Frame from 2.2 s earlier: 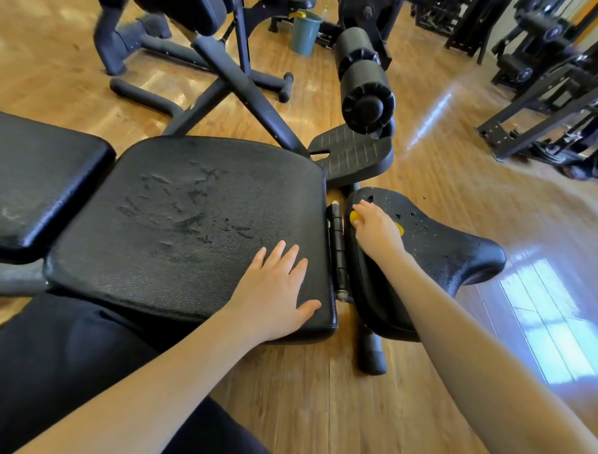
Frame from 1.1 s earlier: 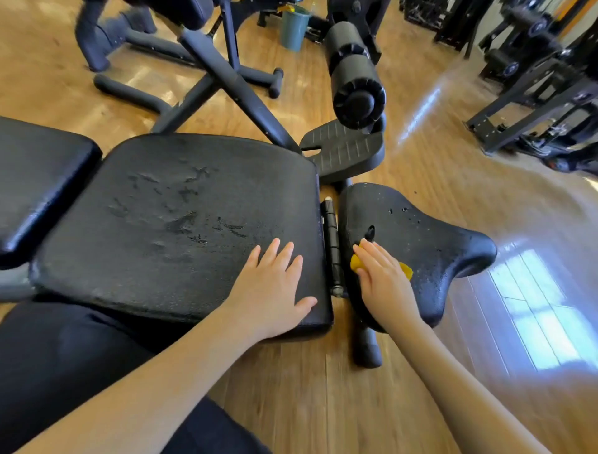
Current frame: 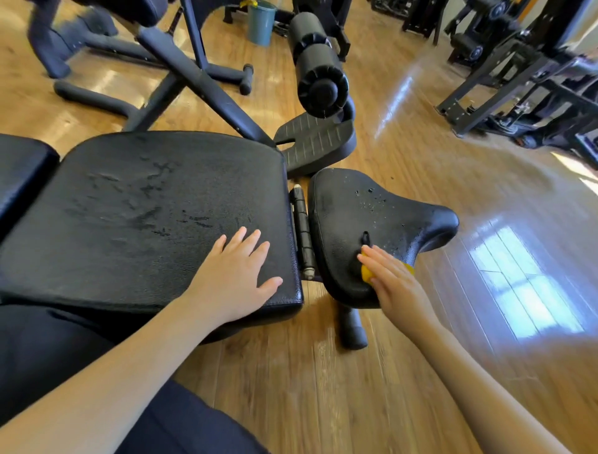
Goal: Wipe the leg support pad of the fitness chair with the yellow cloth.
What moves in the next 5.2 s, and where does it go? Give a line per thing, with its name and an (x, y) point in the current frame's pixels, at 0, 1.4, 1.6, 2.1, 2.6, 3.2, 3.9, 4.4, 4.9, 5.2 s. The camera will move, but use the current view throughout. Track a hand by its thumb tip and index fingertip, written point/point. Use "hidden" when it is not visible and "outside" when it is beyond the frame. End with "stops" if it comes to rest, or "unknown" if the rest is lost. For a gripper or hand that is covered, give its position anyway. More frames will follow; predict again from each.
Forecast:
yellow cloth with black edging: (384, 272) (360, 187) (355, 212) (333, 186) (346, 193) (363, 210) (374, 253) (390, 254) (424, 214) (389, 234)
right hand: (371, 275)/(359, 256) (346, 185)/(343, 173) (338, 211)/(332, 192) (329, 186)/(319, 174) (334, 193)/(325, 178) (349, 211)/(342, 191) (363, 258)/(348, 240) (382, 256)/(370, 239) (419, 209)/(410, 200) (383, 236)/(373, 218)

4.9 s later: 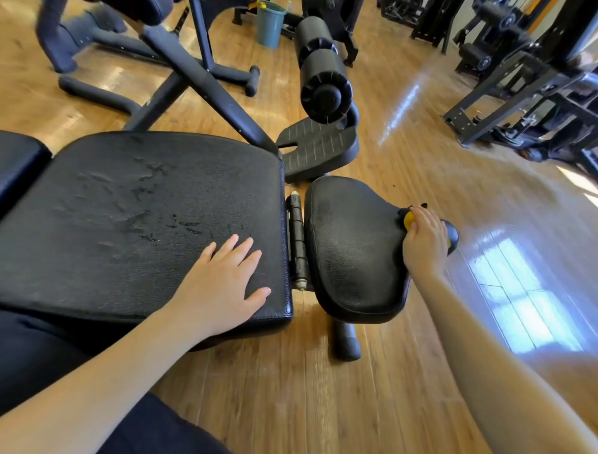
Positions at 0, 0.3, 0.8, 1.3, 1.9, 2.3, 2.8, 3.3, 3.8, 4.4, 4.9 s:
yellow cloth with black edging: (423, 227) (386, 248) (396, 218) (433, 225) (387, 290) (361, 300) (385, 309) (400, 310) (404, 308) (425, 261) (461, 246)
left hand: (273, 277)/(262, 238) (272, 280)/(261, 240) (272, 280)/(261, 240) (271, 283)/(260, 247) (279, 284)/(274, 241) (334, 315)/(339, 263) (329, 314)/(339, 262) (324, 309)/(339, 262) (330, 308)/(341, 262) stops
right hand: (418, 222)/(410, 213) (379, 249)/(370, 230) (379, 212)/(378, 207) (436, 228)/(429, 215) (386, 296)/(378, 276) (338, 317)/(327, 300) (374, 315)/(359, 300) (394, 317)/(380, 303) (409, 300)/(418, 277) (421, 261)/(444, 244) (465, 242)/(473, 223)

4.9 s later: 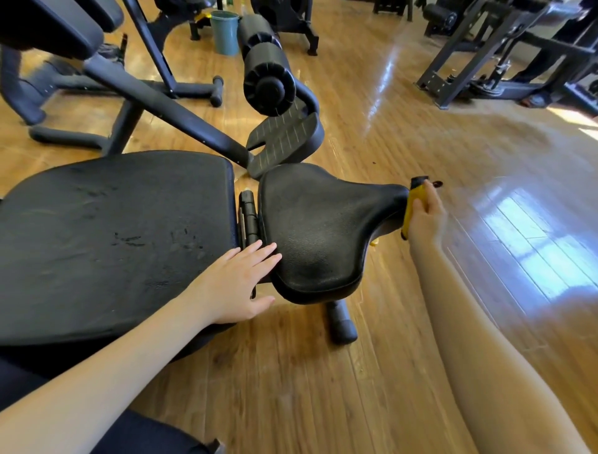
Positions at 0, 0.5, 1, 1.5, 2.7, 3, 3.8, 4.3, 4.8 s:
yellow cloth with black edging: (415, 206) (367, 262) (403, 193) (410, 196) (325, 164) hidden hidden (366, 178) (412, 186)
left hand: (280, 291)/(287, 245) (281, 292)/(286, 245) (292, 256)/(283, 217) (311, 216)/(295, 192) (307, 221)/(294, 201) stops
right hand: (416, 201)/(423, 181) (369, 260)/(365, 229) (397, 178)/(392, 172) (403, 176)/(394, 187) (320, 164)/(328, 174) (285, 157)/(291, 169) (332, 174)/(340, 191) (363, 178)/(368, 187) (408, 188)/(406, 200)

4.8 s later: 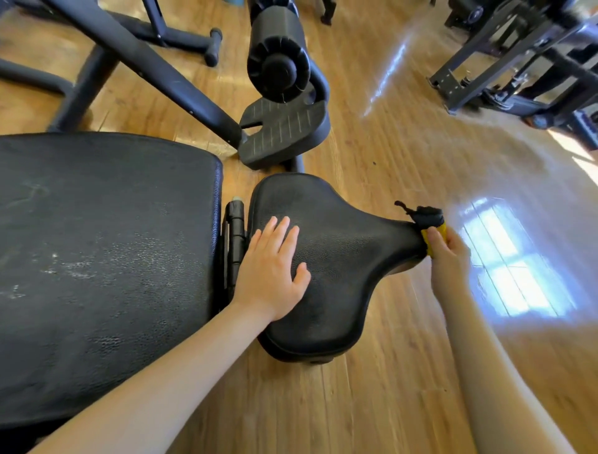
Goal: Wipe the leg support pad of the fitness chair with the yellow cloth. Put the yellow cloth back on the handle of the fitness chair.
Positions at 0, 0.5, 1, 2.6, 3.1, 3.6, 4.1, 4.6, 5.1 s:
yellow cloth with black edging: (432, 230) (388, 292) (324, 319) (55, 311) hidden hidden hidden hidden hidden
left hand: (305, 259)/(295, 225) (304, 258)/(296, 222) (222, 297)/(208, 250) outside unknown
right hand: (427, 232)/(421, 245) (392, 288)/(391, 265) (301, 328)/(294, 301) (29, 322)/(64, 296) unknown

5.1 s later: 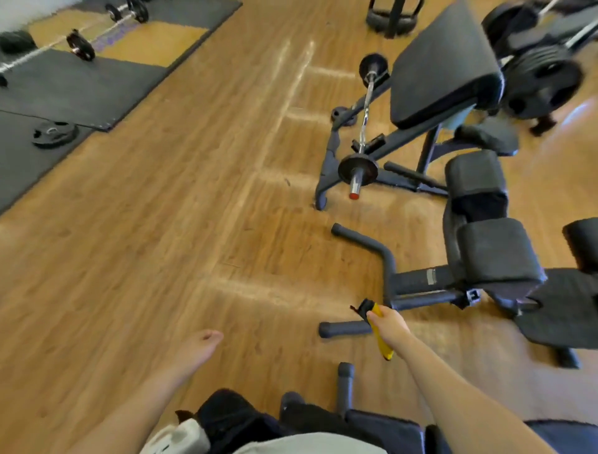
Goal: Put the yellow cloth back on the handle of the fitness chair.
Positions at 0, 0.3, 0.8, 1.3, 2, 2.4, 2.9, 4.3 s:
yellow cloth with black edging: (378, 328) (391, 286) (403, 251) (449, 218) (477, 193) (499, 182) (492, 203) (410, 303)
left hand: (223, 332)/(224, 336) (272, 248)/(274, 254) (379, 206)/(376, 217) (460, 206)/(462, 214) (479, 184)/(478, 182) (503, 180)/(534, 172) (498, 181)/(503, 184) (414, 291)/(415, 292)
right hand: (370, 315)/(374, 326) (386, 272)/(386, 273) (407, 239)/(402, 240) (461, 207)/(473, 210) (500, 194)/(508, 188) (511, 171)/(519, 164) (502, 204)/(509, 206) (413, 312)/(414, 314)

